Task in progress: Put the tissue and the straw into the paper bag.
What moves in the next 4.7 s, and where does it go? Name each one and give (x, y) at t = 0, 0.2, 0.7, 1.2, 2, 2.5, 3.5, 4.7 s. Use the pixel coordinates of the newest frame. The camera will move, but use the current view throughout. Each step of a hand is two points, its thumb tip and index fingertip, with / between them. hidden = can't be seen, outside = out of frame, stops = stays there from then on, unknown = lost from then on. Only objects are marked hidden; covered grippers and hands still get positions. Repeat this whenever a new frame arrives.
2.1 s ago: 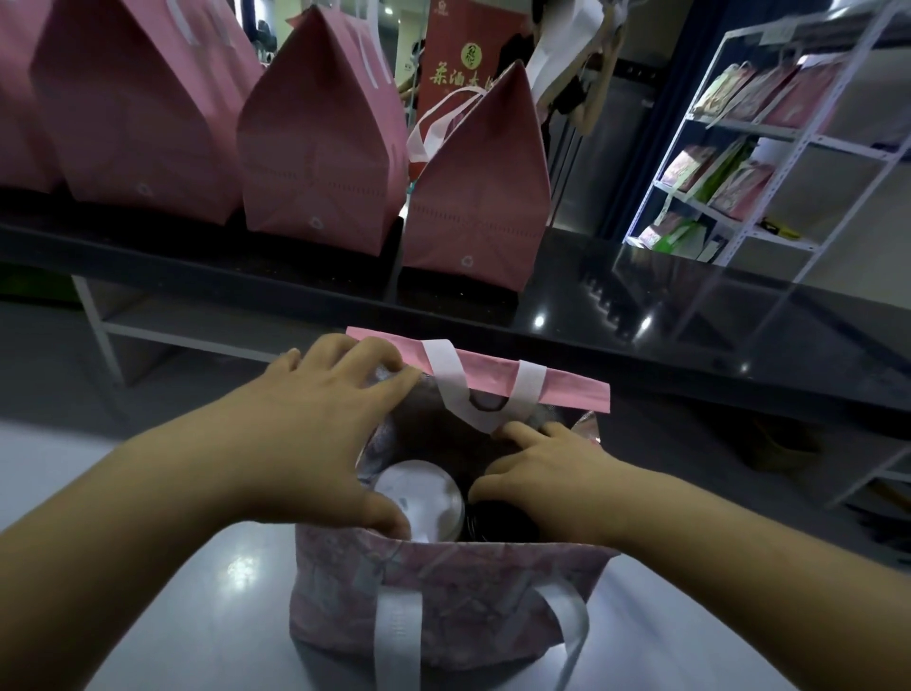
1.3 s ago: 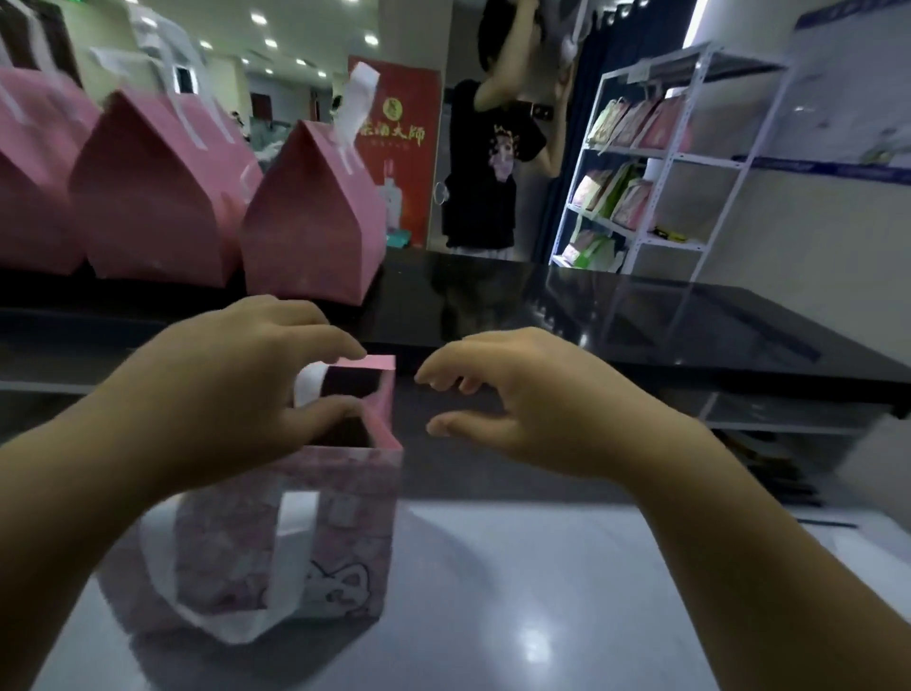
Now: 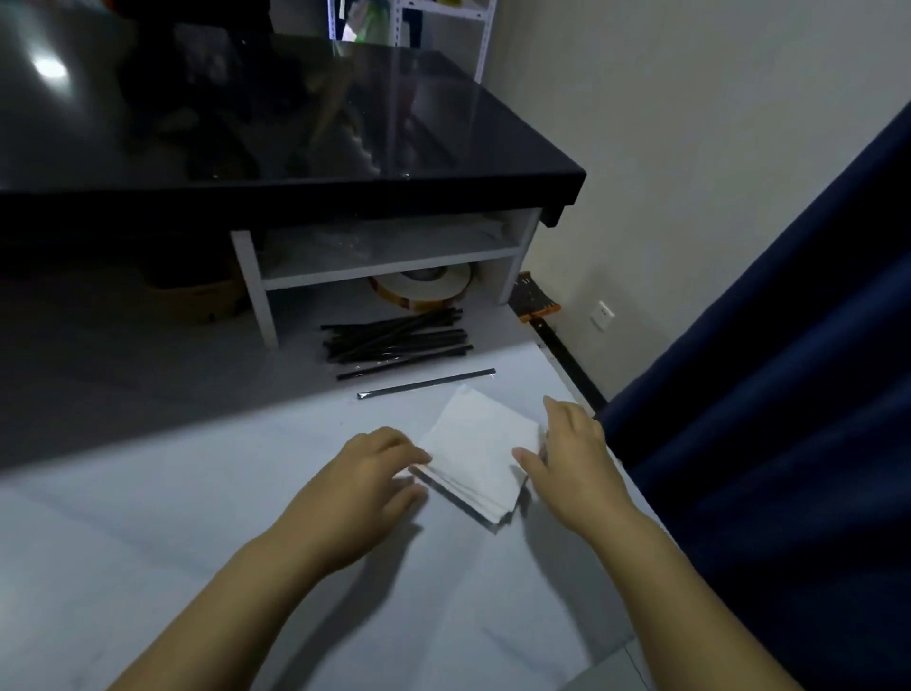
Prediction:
white tissue: (477, 446) (477, 446) (496, 452) (500, 447) (490, 482) (480, 483) (426, 454) (414, 462)
left hand: (428, 481)/(439, 453) (461, 463)/(465, 427) (487, 483)/(468, 446) (480, 455)/(461, 425) (456, 470)/(474, 458) (436, 461)/(467, 452) (407, 421)/(403, 382) (389, 425)/(392, 422)
right hand: (516, 444)/(545, 392) (517, 438)/(526, 415) (516, 413)/(529, 416) (530, 410)/(523, 407) (517, 409)/(511, 397) (517, 424)/(519, 415) (467, 376)/(460, 362) (458, 363)/(456, 361)

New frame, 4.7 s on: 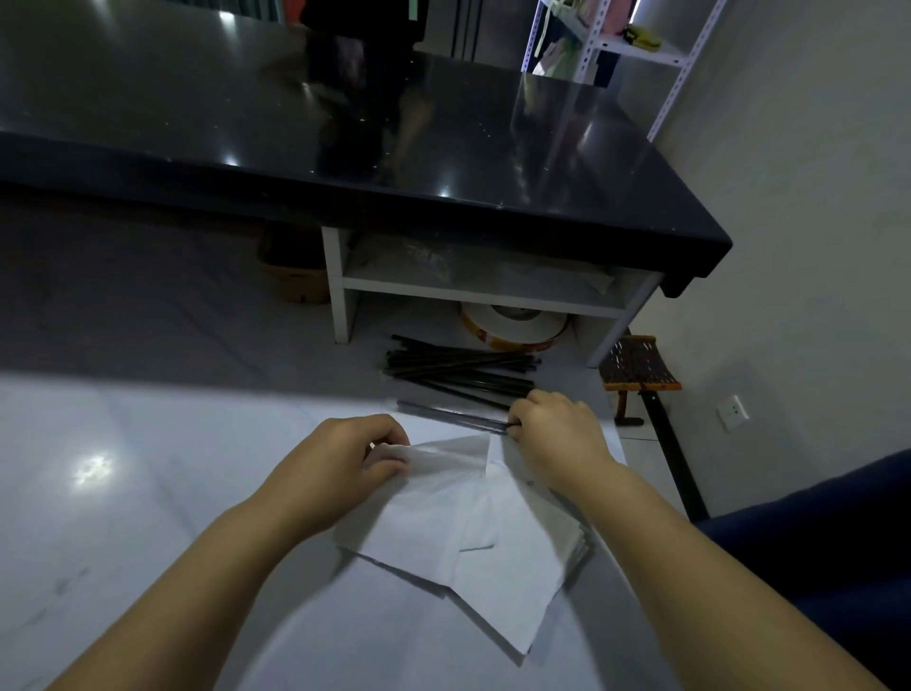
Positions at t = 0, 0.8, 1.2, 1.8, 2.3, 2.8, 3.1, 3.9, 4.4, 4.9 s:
white tissue: (416, 510) outside hidden hidden hidden hidden hidden hidden hidden hidden
wrapped black straw: (467, 419) (133, 392) outside outside hidden hidden hidden hidden hidden hidden
left hand: (406, 460)/(408, 458) outside unknown
right hand: (513, 417)/(513, 413) (232, 411)/(226, 404) outside outside outside outside outside outside outside outside

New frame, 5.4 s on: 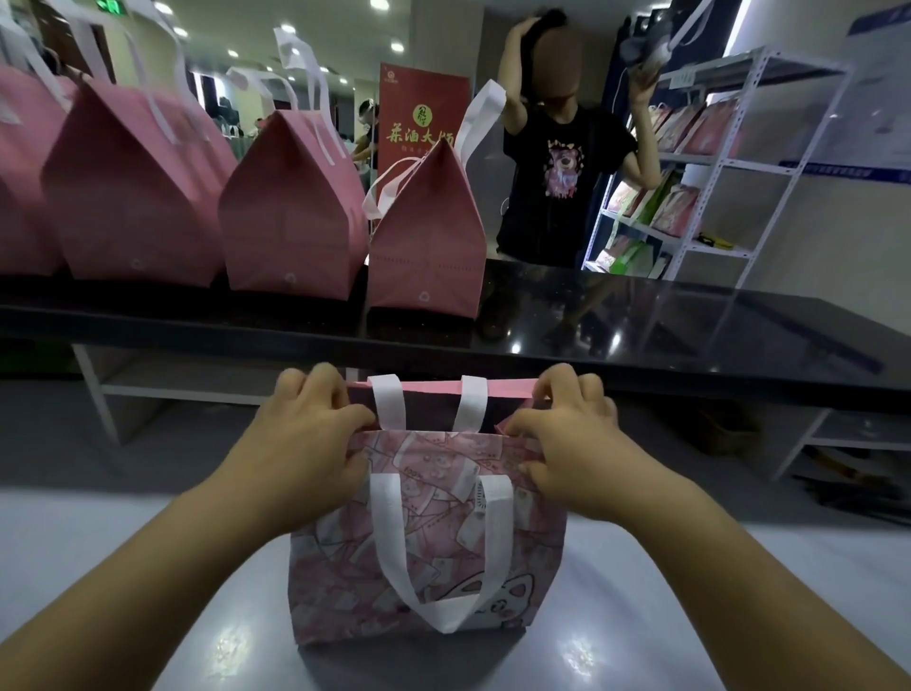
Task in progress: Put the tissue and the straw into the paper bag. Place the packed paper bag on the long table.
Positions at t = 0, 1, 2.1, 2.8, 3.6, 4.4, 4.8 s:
pink cat-print bag with white handles: (427, 516) (420, 507) (416, 524) (420, 531) (512, 477) (711, 251) (637, 287)
left hand: (375, 446)/(380, 410) (359, 439)/(394, 364) (401, 432)/(403, 406) (343, 438)/(363, 429) (383, 344)/(435, 318) (698, 184)/(676, 196) (643, 289)/(612, 238)
right hand: (515, 451)/(492, 418) (508, 423)/(467, 369) (441, 431)/(453, 416) (506, 439)/(493, 433) (652, 351)/(643, 346) (838, 103)/(825, 104) (697, 262)/(700, 214)

